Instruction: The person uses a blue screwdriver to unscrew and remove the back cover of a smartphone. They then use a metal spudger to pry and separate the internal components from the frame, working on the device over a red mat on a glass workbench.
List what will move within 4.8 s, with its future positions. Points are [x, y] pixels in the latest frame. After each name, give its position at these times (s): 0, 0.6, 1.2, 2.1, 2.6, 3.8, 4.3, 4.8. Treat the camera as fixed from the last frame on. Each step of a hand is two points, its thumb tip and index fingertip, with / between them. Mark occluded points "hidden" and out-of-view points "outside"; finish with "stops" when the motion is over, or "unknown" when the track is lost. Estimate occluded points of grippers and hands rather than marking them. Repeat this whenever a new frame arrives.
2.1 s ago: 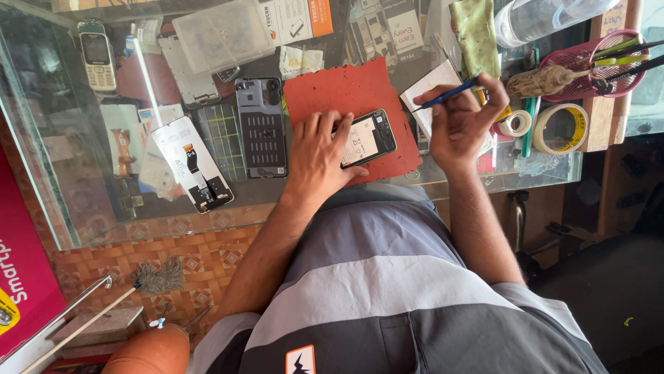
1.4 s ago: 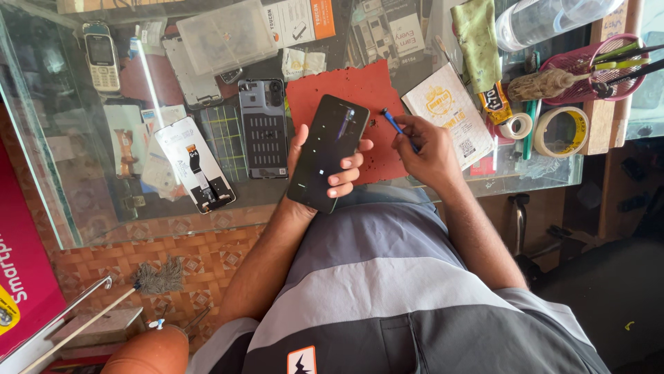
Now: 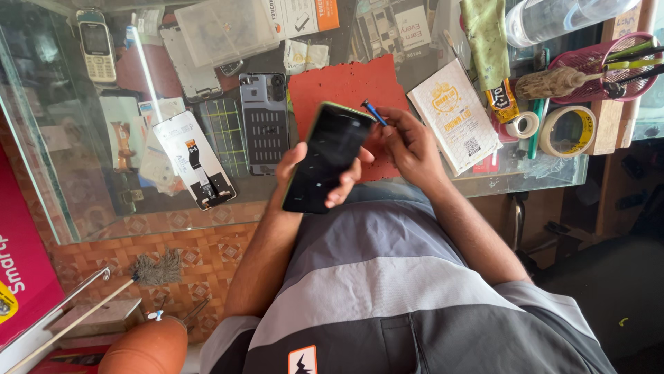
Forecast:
green-edged smartphone: [328, 158] [324, 140] [321, 128] [318, 120] [324, 116] [314, 135] [322, 136] [339, 145]
blue screwdriver: [376, 114] [416, 107] stops
metal spudger: hidden hidden hidden [485, 60] [438, 156] [388, 206] [410, 177] [378, 161]
flat white box with yellow print and QR code: [453, 116] [453, 116] [446, 126] [462, 149] stops
left hand: [293, 142]/[364, 157] [337, 143]/[328, 113] [312, 122]/[331, 100] [320, 118]/[319, 109] [339, 114]/[306, 77] [251, 131]/[299, 65] [267, 130]/[319, 66] [314, 160]/[352, 83]
right hand: [389, 129]/[380, 113] [420, 116]/[419, 101] [448, 54]/[453, 55] [491, 61]/[498, 39] [396, 143]/[389, 133] [358, 182]/[354, 170] [382, 156]/[379, 145] [341, 146]/[357, 140]

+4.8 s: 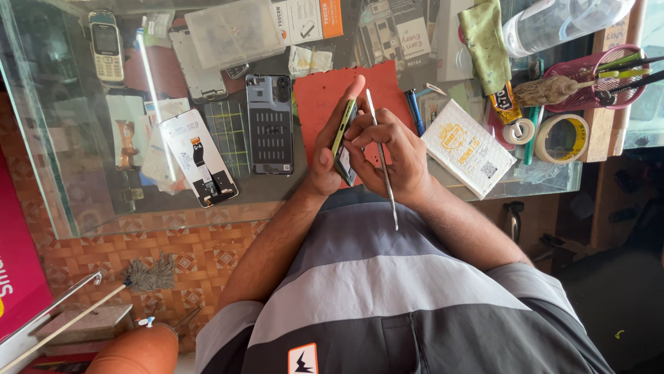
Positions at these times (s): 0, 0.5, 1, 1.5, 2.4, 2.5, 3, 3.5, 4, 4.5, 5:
green-edged smartphone: [343, 142] [349, 142] [302, 161] [250, 192] [297, 167] [297, 167] [258, 182] [234, 183] [250, 166] [219, 163] [195, 189]
metal spudger: [382, 158] [376, 152] [378, 132] [303, 146] [334, 178] [334, 178] [309, 140] [302, 138] [409, 120] [364, 169] [373, 166]
left hand: [319, 155]/[356, 83] [330, 152]/[358, 84] [245, 164]/[291, 101] [179, 200]/[227, 138] [275, 161]/[295, 106] [279, 162]/[294, 107] [195, 180]/[232, 125] [162, 185]/[204, 129] [170, 164]/[220, 108] [126, 170]/[189, 107] [104, 206]/[157, 145]
right hand: [346, 143]/[362, 136] [352, 137]/[360, 127] [355, 116]/[355, 103] [285, 128]/[273, 116] [298, 167]/[302, 153] [300, 166]/[301, 153] [291, 137]/[286, 121] [290, 133]/[282, 118] [399, 112]/[397, 102] [346, 162]/[345, 154] [351, 158]/[348, 154]

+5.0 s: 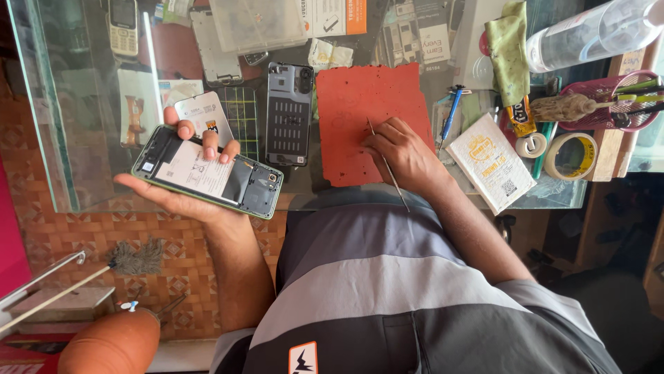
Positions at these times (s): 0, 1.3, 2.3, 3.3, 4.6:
green-edged smartphone: [207, 172] [358, 122] [367, 112] [368, 109] [362, 110]
metal spudger: [388, 165] [474, 136] [477, 169] [460, 161] [430, 186]
left hand: [113, 182]/[174, 124] [366, 102]/[323, 62] [373, 105]/[325, 71] [376, 99]/[331, 70] [378, 100]/[333, 73]
right hand: [367, 156]/[364, 150] [445, 127]/[443, 117] [429, 149]/[435, 147] [423, 142]/[431, 142] [409, 133]/[412, 136]

